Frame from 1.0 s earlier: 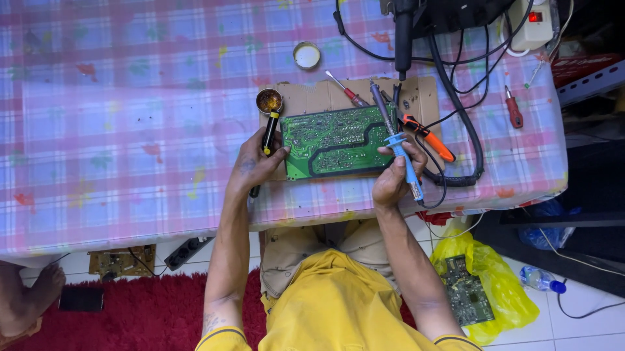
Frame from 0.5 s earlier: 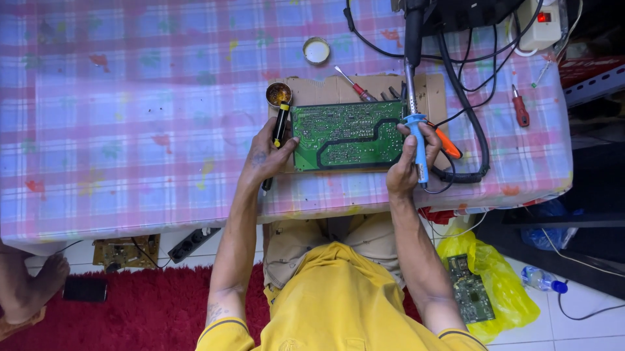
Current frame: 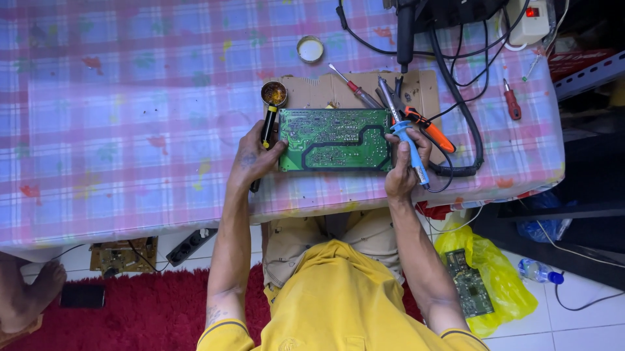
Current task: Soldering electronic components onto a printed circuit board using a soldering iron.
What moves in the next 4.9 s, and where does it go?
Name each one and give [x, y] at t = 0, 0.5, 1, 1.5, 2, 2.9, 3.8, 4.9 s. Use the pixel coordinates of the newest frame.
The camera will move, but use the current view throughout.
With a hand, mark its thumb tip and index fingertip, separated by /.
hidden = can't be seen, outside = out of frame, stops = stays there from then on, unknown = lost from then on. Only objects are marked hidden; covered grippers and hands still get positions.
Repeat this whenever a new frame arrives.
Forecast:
blue-handled soldering iron: [401, 129] [402, 134] [410, 133] [497, 124] [553, 20] outside outside outside
black and yellow desoldering pump: [266, 138] [265, 140] [263, 138] [273, 131] [277, 128] [280, 127] [281, 128] [284, 132]
left hand: [285, 141]/[279, 130] [288, 146]/[277, 131] [286, 139]/[271, 120] [294, 124]/[285, 107] [296, 124]/[289, 110] [300, 125]/[293, 108] [302, 126]/[294, 111] [303, 130]/[296, 115]
right hand: [406, 143]/[410, 133] [411, 148]/[413, 137] [417, 149]/[419, 137] [531, 147]/[508, 119] [546, 49]/[530, 34] outside outside [485, 31]/[478, 37]

